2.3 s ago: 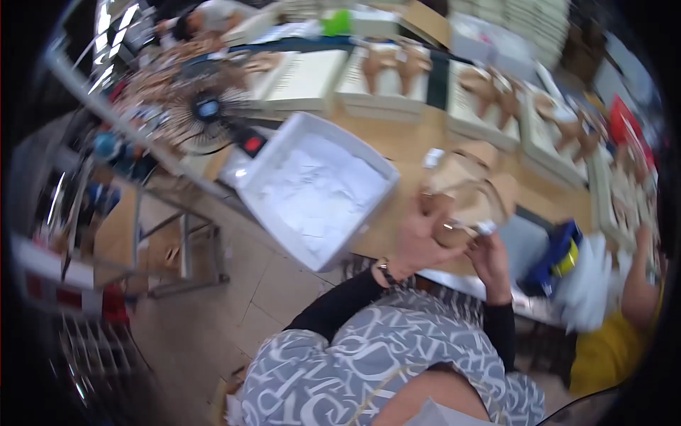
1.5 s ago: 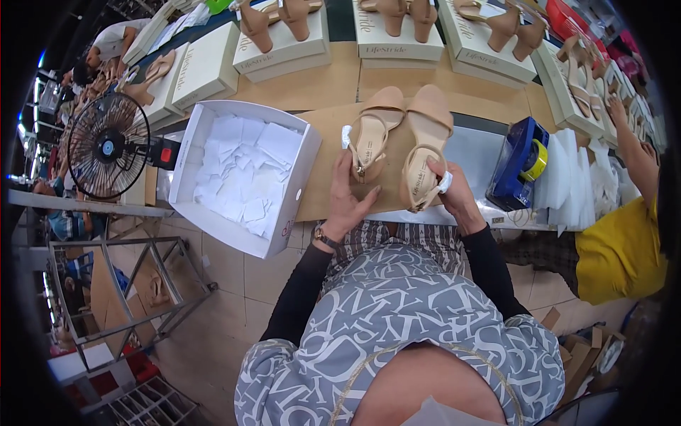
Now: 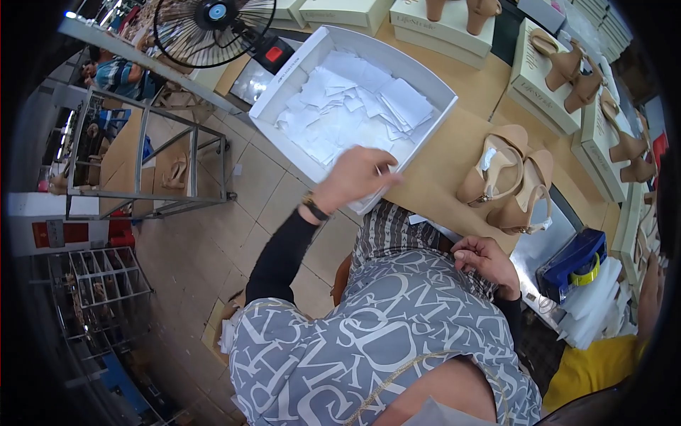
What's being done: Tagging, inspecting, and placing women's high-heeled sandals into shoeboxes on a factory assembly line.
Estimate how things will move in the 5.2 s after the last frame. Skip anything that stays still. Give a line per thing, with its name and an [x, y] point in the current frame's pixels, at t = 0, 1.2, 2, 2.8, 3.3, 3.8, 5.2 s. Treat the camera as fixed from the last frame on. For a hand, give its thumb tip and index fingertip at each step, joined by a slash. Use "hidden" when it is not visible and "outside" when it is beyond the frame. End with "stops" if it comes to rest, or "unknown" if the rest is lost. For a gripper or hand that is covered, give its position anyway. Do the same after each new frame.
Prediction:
small white paper slip: hidden [338, 122] [480, 238] [473, 242] [471, 243] [464, 246] [466, 240]
left hand: [389, 173]/[385, 161] [342, 129]/[344, 121] [473, 231]/[487, 208] [465, 237]/[469, 232] [462, 245]/[473, 235] [457, 245]/[468, 226] [463, 243]/[470, 230]
right hand: [458, 254]/[455, 255] [439, 257]/[440, 255] [483, 251]/[474, 234] [486, 247]/[483, 239] [487, 257]/[481, 255] [476, 244]/[470, 247] [472, 247]/[474, 236]

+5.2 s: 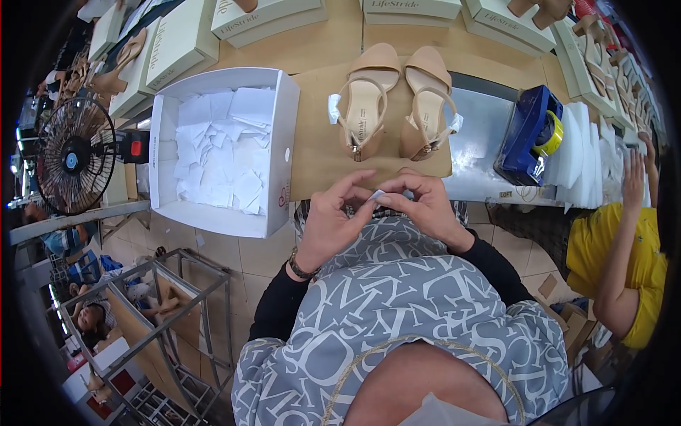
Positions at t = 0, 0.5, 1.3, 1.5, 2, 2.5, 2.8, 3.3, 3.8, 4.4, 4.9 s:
small white paper slip: [377, 196] [402, 197] [431, 167] [426, 170] [433, 173] [435, 169] [437, 172] [442, 173] stops
left hand: [374, 202]/[373, 184] [393, 203]/[396, 194] [437, 171]/[425, 168] [437, 177]/[423, 169] [439, 174]/[433, 167] [437, 172]/[434, 165] [435, 172]/[432, 163] [435, 169]/[437, 169] [440, 168]/[440, 170] stops
right hand: [388, 198]/[383, 186] [411, 200]/[408, 197] [436, 173]/[433, 171] [437, 171]/[432, 169] [444, 171]/[440, 169] [447, 171]/[443, 167] [446, 169]/[441, 168] [448, 169]/[444, 168] [449, 174]/[447, 173] [453, 204]/[451, 176] [449, 181]/[445, 183]

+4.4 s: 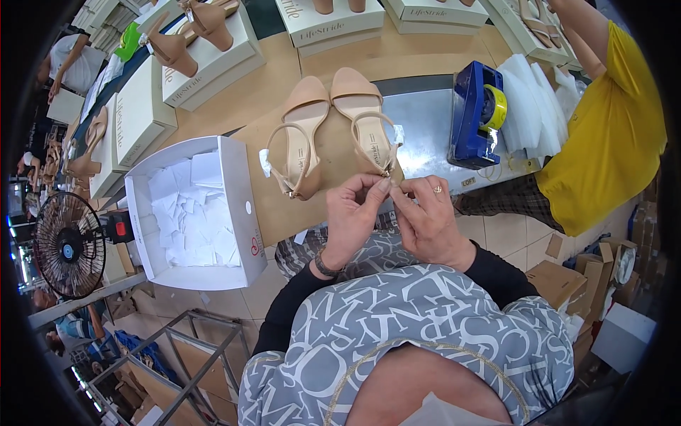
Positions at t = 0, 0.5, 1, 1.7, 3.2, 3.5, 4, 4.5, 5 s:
small white paper slip: [388, 184] [391, 184] [376, 187] [379, 183] [372, 186] [373, 184] [379, 185] [388, 184] [387, 187]
piece of clear tape: hidden hidden hidden hidden [466, 167] [466, 182] [429, 181] [389, 173] [386, 179]
left hand: [384, 183]/[388, 184] [385, 186]/[388, 185] [372, 187]/[374, 186] [376, 183]/[376, 182] [368, 187]/[368, 184] [369, 185]/[369, 182] [376, 188]/[378, 184] [383, 187]/[387, 181] [382, 189]/[389, 181]
right hand: [406, 211]/[393, 187] [396, 190]/[394, 193] [494, 158]/[499, 151] [487, 146]/[475, 147] [475, 162]/[466, 168] [469, 184]/[469, 191] [444, 188]/[433, 167] [413, 192]/[389, 151] [412, 196]/[389, 161]

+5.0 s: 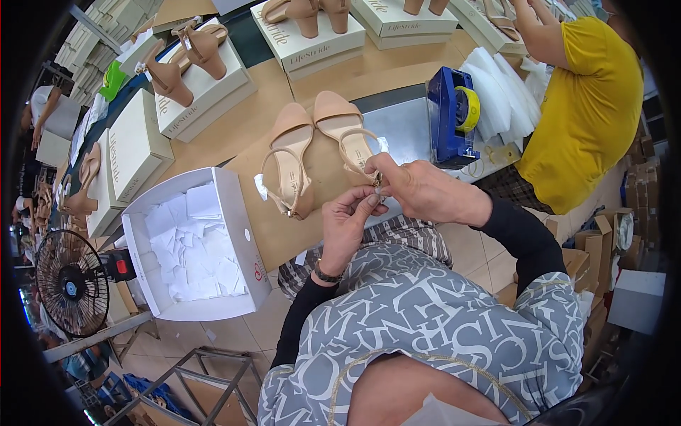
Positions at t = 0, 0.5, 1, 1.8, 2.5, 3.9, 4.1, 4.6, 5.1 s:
small white paper slip: [379, 194] [367, 193] [367, 197] [360, 200] [373, 193] [376, 196] [372, 194] [384, 190] [386, 188]
left hand: [374, 197]/[379, 189] [364, 191]/[370, 195] [359, 190]/[363, 197] [356, 198]/[351, 200] [370, 200]/[373, 194] [371, 196]/[376, 195] [369, 194]/[373, 194] [373, 192]/[376, 192] [374, 190]/[368, 187]
right hand: [403, 199]/[377, 169] [387, 190]/[397, 155] [373, 188]/[375, 192] [365, 191]/[365, 196] [392, 189]/[388, 181] [379, 210]/[374, 214] [377, 207]/[373, 212] [386, 195]/[388, 195] [392, 194]/[392, 196]

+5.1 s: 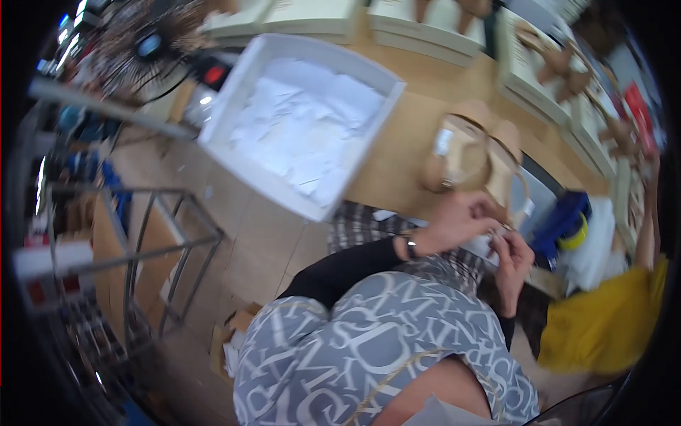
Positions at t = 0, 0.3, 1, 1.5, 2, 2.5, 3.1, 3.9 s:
left hand: [495, 224]/[491, 217] [481, 233]/[484, 223] [490, 227]/[490, 227] [474, 232]/[475, 229] [316, 130]/[319, 124] [310, 164]/[311, 154] [300, 157]/[303, 128] [287, 164]/[292, 145]
right hand: [497, 237]/[494, 239] [488, 234]/[484, 234] [487, 237]/[487, 236] [483, 245]/[493, 234] [491, 235]/[490, 240] [468, 252]/[472, 250] [450, 263]/[457, 253] [424, 264]/[427, 248]

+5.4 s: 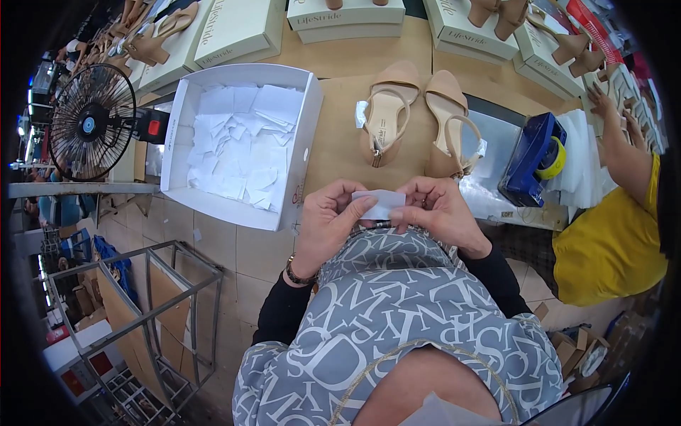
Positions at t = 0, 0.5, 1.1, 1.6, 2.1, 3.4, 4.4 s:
small white paper slip: [379, 203] [390, 211] [384, 210] [384, 212] [380, 204] [377, 202] [387, 173]
left hand: [372, 202]/[372, 198] [369, 218]/[379, 211] [377, 216]/[379, 204] [369, 216]/[371, 212] [371, 208]/[372, 206] [373, 209]/[376, 195] [377, 166]/[369, 160]
right hand: [397, 213]/[395, 208] [415, 209]/[405, 209] [393, 207]/[392, 205] [395, 204]/[395, 208] [409, 191]/[409, 184] [387, 197]/[385, 200] [392, 175]/[393, 176]

